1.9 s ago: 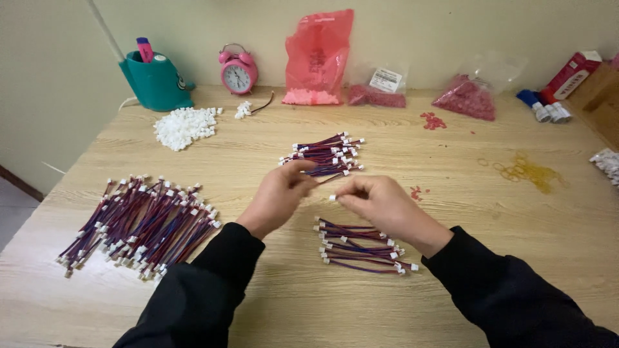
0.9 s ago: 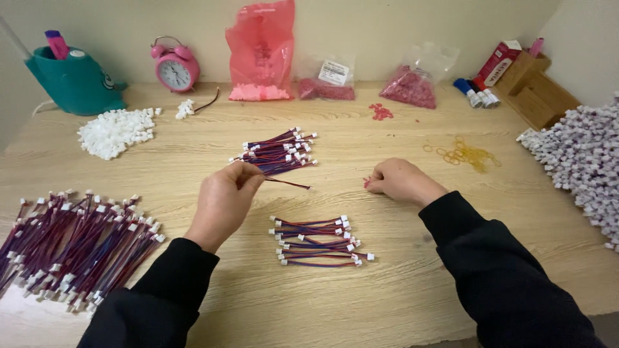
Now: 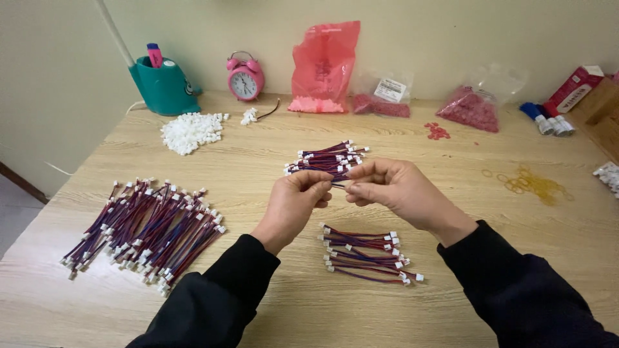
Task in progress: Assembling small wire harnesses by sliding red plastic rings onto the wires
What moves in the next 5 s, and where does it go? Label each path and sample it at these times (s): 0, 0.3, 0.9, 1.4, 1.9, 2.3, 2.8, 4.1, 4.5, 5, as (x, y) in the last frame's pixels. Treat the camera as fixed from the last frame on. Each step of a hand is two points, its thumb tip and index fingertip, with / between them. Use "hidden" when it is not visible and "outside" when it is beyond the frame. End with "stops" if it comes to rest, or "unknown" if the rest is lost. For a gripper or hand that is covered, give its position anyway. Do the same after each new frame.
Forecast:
red and blue wire with white connectors: (336, 186) (340, 181) (356, 186) (357, 187) (359, 188) (361, 189) (360, 188) (359, 231) stops
red and blue wire with white connectors: hidden hidden hidden hidden hidden hidden hidden (324, 184) (320, 180) (342, 178)
left hand: (330, 184)/(331, 177) (333, 182)/(334, 176) (339, 186)/(335, 170) (339, 185)/(335, 168) (341, 188)/(339, 173) (340, 189)/(337, 172) (341, 190)/(340, 170) (302, 194)/(298, 191) (295, 186)/(298, 184) (321, 186)/(322, 179)
right hand: (352, 191)/(347, 176) (346, 183)/(345, 174) (340, 186)/(338, 183) (341, 185)/(340, 183) (340, 187)/(336, 185) (344, 191)/(341, 190) (350, 191)/(344, 188) (438, 202)/(438, 202) (425, 201)/(427, 200) (389, 180)/(390, 171)

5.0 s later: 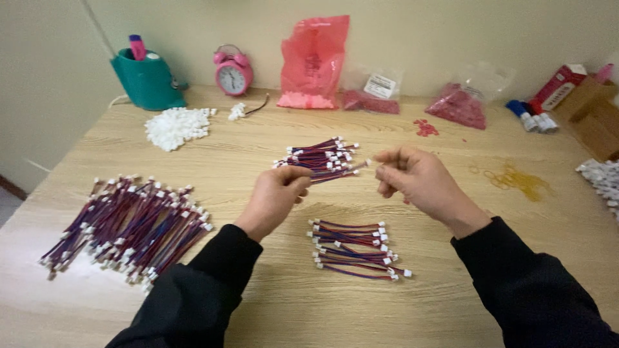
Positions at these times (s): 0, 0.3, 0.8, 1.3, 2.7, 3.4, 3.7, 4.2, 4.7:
red and blue wire with white connectors: (331, 173) (334, 181) (346, 180) (356, 180) (356, 193) (356, 215) stops
left hand: (310, 181)/(311, 173) (321, 181)/(326, 172) (330, 182)/(327, 167) (333, 183)/(332, 168) (332, 192)/(334, 172) (300, 190)/(303, 179) (303, 188)/(303, 184) (302, 181)/(302, 175) (302, 180)/(307, 169)
right hand: (378, 174)/(379, 166) (348, 193)/(343, 180) (343, 185)/(336, 179) (336, 185)/(339, 179) (340, 199)/(332, 193) (394, 179)/(388, 172) (430, 190)/(427, 184) (413, 189)/(412, 189) (403, 191)/(406, 199)

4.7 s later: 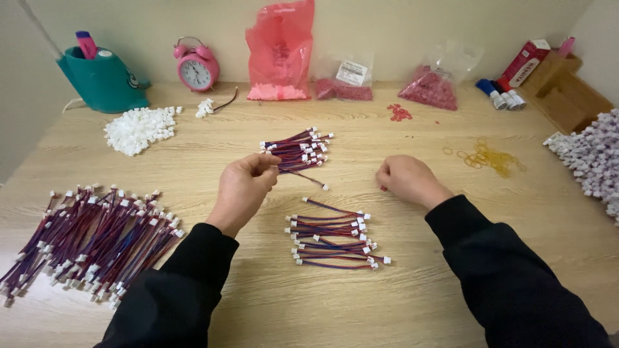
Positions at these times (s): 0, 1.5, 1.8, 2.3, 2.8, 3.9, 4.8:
red and blue wire with white connectors: (298, 174) (327, 166) (333, 168) (329, 168) (328, 170) (332, 171) (331, 178)
left hand: (275, 176)/(280, 164) (306, 170)/(306, 157) (308, 171)/(306, 158) (304, 166)/(300, 155) (305, 169)/(301, 157) stops
right hand: (379, 178)/(382, 186) (311, 169)/(308, 165) (308, 171)/(311, 167) (307, 170)/(307, 167) (310, 171)/(310, 170) (312, 171)/(309, 166) (315, 180)/(304, 175)

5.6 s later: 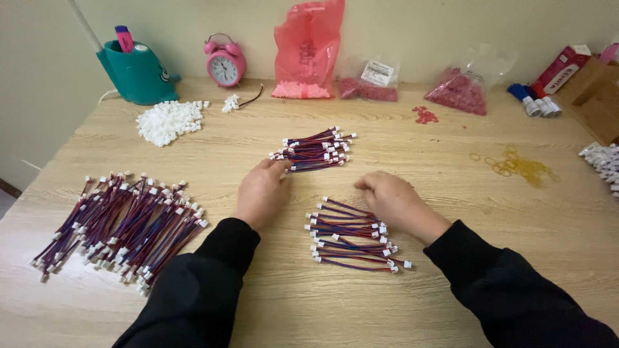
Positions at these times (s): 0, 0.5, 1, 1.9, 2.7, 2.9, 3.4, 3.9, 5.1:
red and blue wire with white connectors: (314, 166) (318, 176) (313, 174) (307, 138) (332, 173) (333, 173) (335, 174) (349, 173) (358, 177)
left hand: (288, 179)/(290, 166) (293, 181)/(292, 177) (287, 181)/(284, 173) (282, 163)/(281, 161) (320, 168)/(323, 169) (321, 167)/(324, 168) (323, 169)/(327, 170) (330, 173)/(327, 161) (332, 179)/(329, 158)
right hand: (366, 190)/(355, 190) (418, 179)/(413, 174) (407, 186)/(406, 185) (418, 178)/(422, 178) (347, 180)/(342, 174) (346, 172)/(341, 169) (343, 175)/(342, 167) (343, 175)/(335, 167) (339, 181)/(332, 173)

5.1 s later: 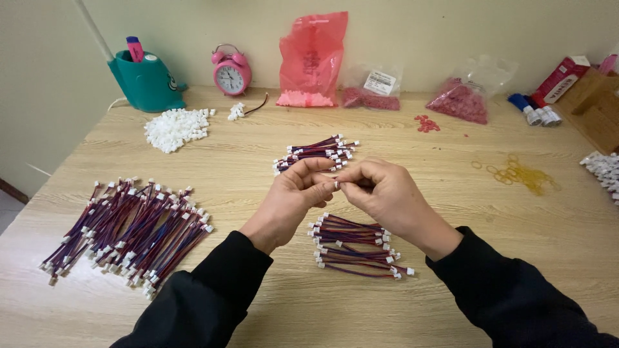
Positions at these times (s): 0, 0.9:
red and blue wire with white connectors: (360, 184) (354, 222)
left hand: (335, 185)/(332, 165) (293, 187)/(293, 182)
right hand: (342, 187)/(335, 179) (419, 181)/(415, 174)

